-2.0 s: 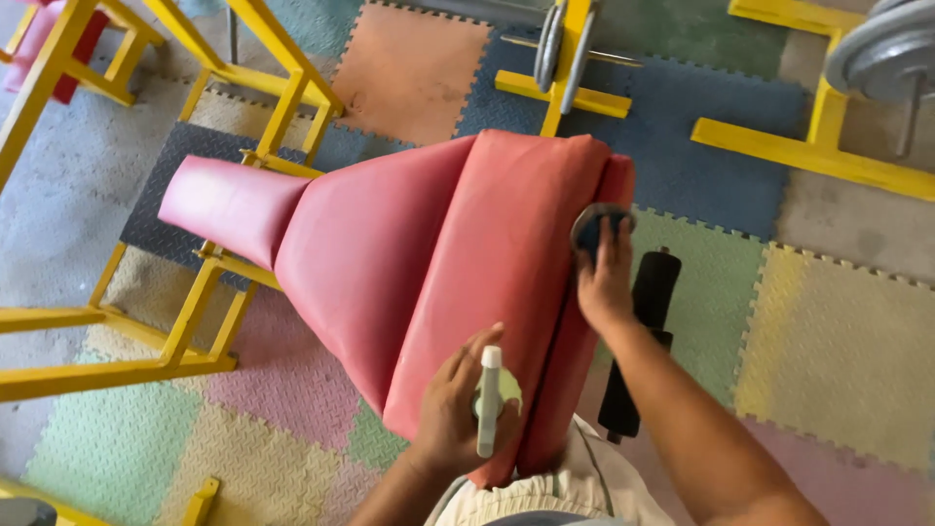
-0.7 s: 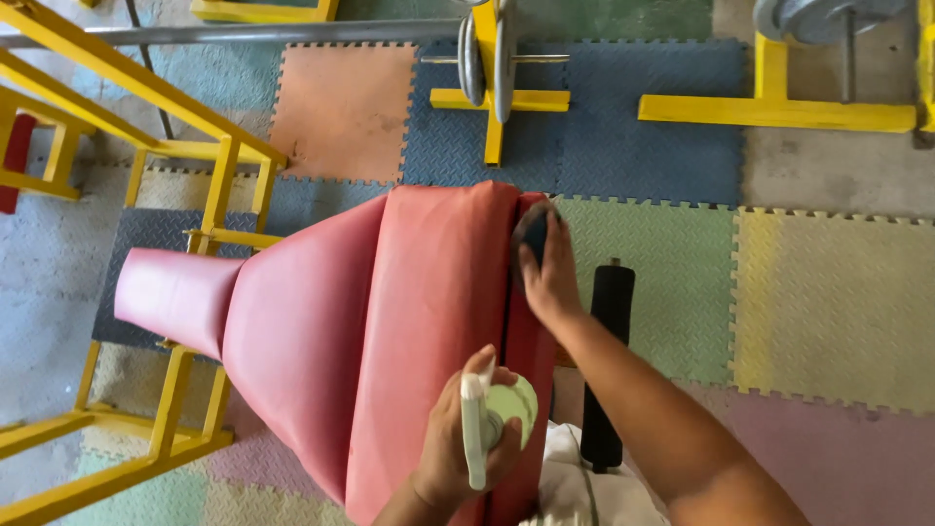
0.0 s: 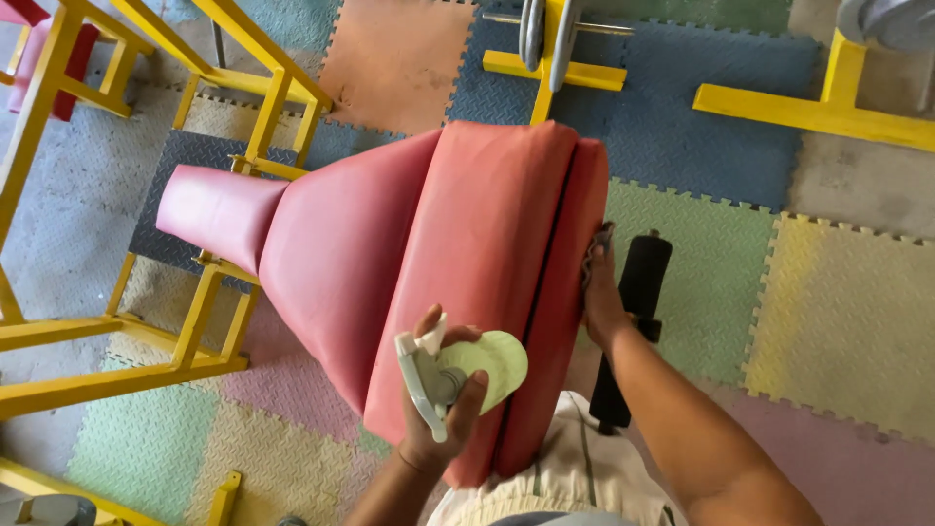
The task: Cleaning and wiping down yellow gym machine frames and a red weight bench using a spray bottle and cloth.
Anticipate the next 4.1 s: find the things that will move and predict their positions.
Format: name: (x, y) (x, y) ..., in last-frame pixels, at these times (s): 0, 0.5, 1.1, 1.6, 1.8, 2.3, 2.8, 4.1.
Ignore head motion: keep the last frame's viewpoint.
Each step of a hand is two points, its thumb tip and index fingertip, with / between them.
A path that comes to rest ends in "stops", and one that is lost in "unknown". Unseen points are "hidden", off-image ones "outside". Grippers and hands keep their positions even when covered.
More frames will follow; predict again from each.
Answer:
pale green spray bottle: (460, 377) (438, 424) (341, 465) (311, 434) (293, 419) (241, 417) (191, 390) (234, 309)
round blue cloth with grey trim: (596, 251) (581, 324) (495, 287) (471, 251) (465, 247) (440, 262) (412, 292) (363, 320)
left hand: (478, 376)/(433, 316) (460, 412)/(434, 380) (365, 453)/(304, 412) (332, 439)/(283, 376) (309, 425)/(263, 360) (256, 427)/(223, 357) (204, 408)/(192, 332) (253, 316)/(232, 267)
right hand: (600, 244)/(606, 225) (575, 327)/(595, 300) (462, 324)/(458, 285) (435, 279)/(439, 237) (430, 270)/(437, 231) (408, 278)/(416, 242) (384, 306)/(390, 272) (330, 339)/(336, 304)

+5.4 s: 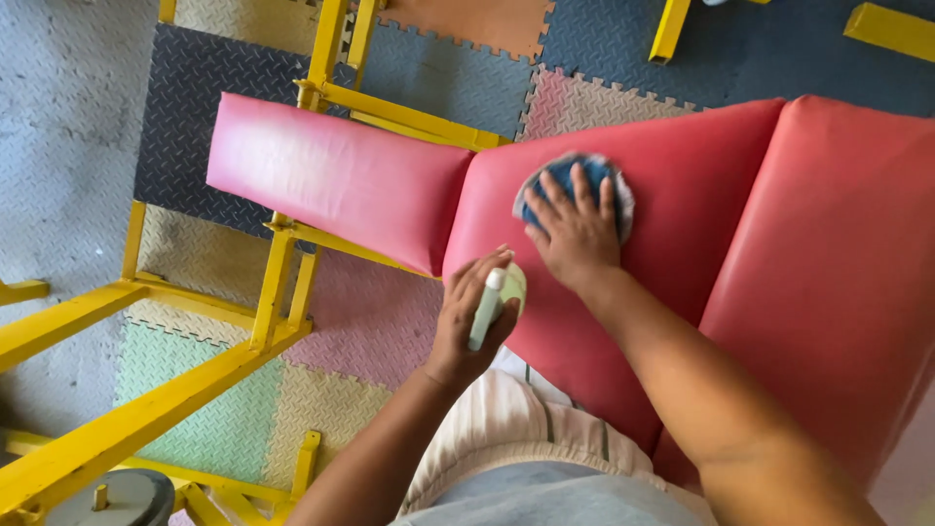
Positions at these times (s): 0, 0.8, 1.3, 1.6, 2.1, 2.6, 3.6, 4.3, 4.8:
pale green spray bottle: (497, 301) (458, 300) (451, 311) (500, 324) (570, 336) (587, 343) (575, 350) (470, 405) (470, 441)
round blue cloth with grey trim: (576, 197) (554, 171) (523, 293) (581, 319) (657, 349) (656, 355) (663, 211) (562, 330) (593, 240)
left hand: (516, 303)/(506, 256) (472, 298)/(454, 256) (467, 304)/(448, 259) (514, 319)/(511, 271) (582, 331)/(596, 286) (599, 338)/(615, 293) (588, 350)/(597, 304) (485, 400)/(471, 357) (480, 436)/(477, 393)
right hand: (528, 229)/(529, 191) (504, 194)/(507, 166) (491, 343)/(488, 315) (541, 359)/(535, 336) (612, 370)/(617, 337) (615, 364)/(621, 330) (605, 230)/(623, 187) (520, 362)/(514, 327) (537, 261)/(544, 225)

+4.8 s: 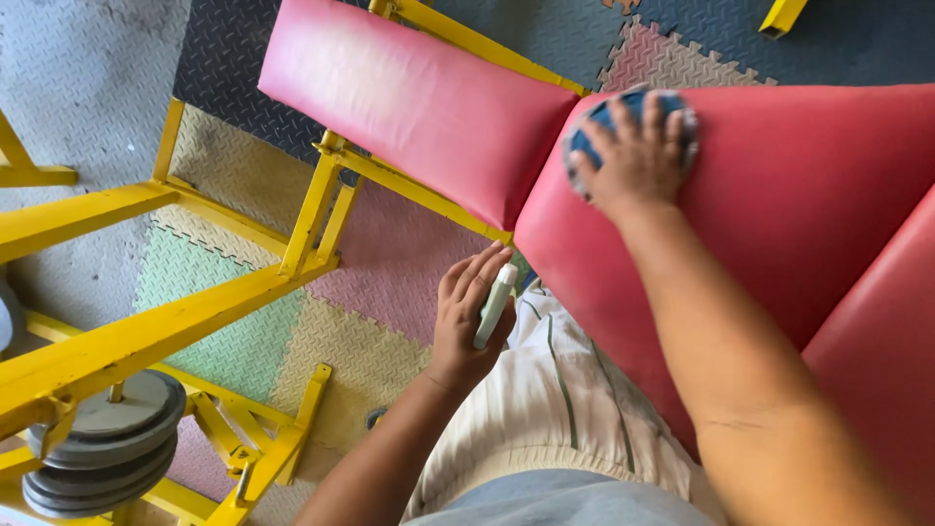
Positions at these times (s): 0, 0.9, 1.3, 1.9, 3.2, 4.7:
pale green spray bottle: (497, 302) (537, 337) (606, 317) (738, 286) (670, 286) (731, 342)
round blue cloth with grey trim: (631, 139) (676, 309) (702, 262) (843, 256) (804, 246) (787, 365)
left hand: (507, 302)/(507, 253) (556, 341)/(558, 287) (627, 325)/(636, 265) (753, 303)/(781, 229) (685, 293)/(690, 234) (748, 350)/(785, 295)
right hand: (573, 160)/(582, 126) (631, 336)/(642, 296) (669, 277)/(667, 238) (783, 285)/(794, 237) (739, 255)/(753, 228) (745, 403)/(750, 358)

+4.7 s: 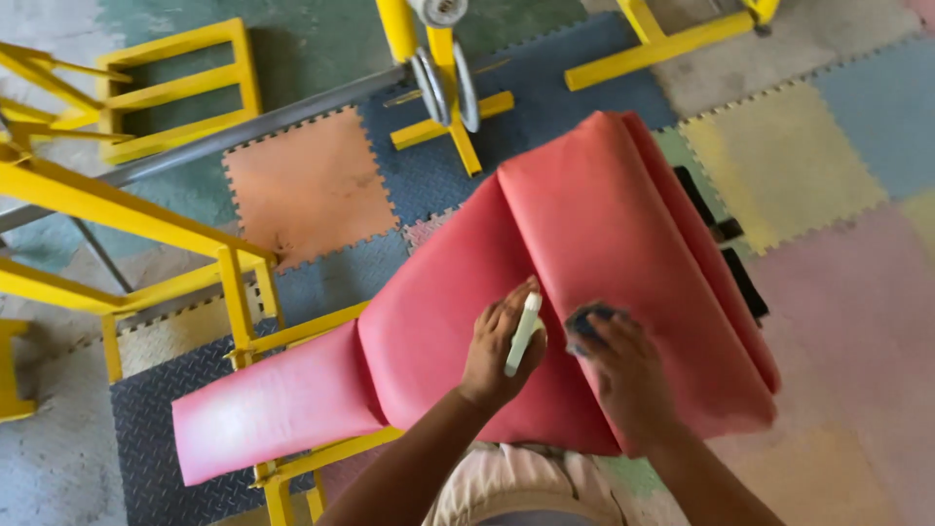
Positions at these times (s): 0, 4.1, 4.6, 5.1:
pale green spray bottle: (524, 333) (494, 238) stops
round blue cloth with grey trim: (598, 329) (563, 166) (603, 146) (567, 143)
right hand: (592, 370)/(574, 337) (537, 195)/(533, 161) (560, 165)/(563, 133) (538, 178)/(534, 150)

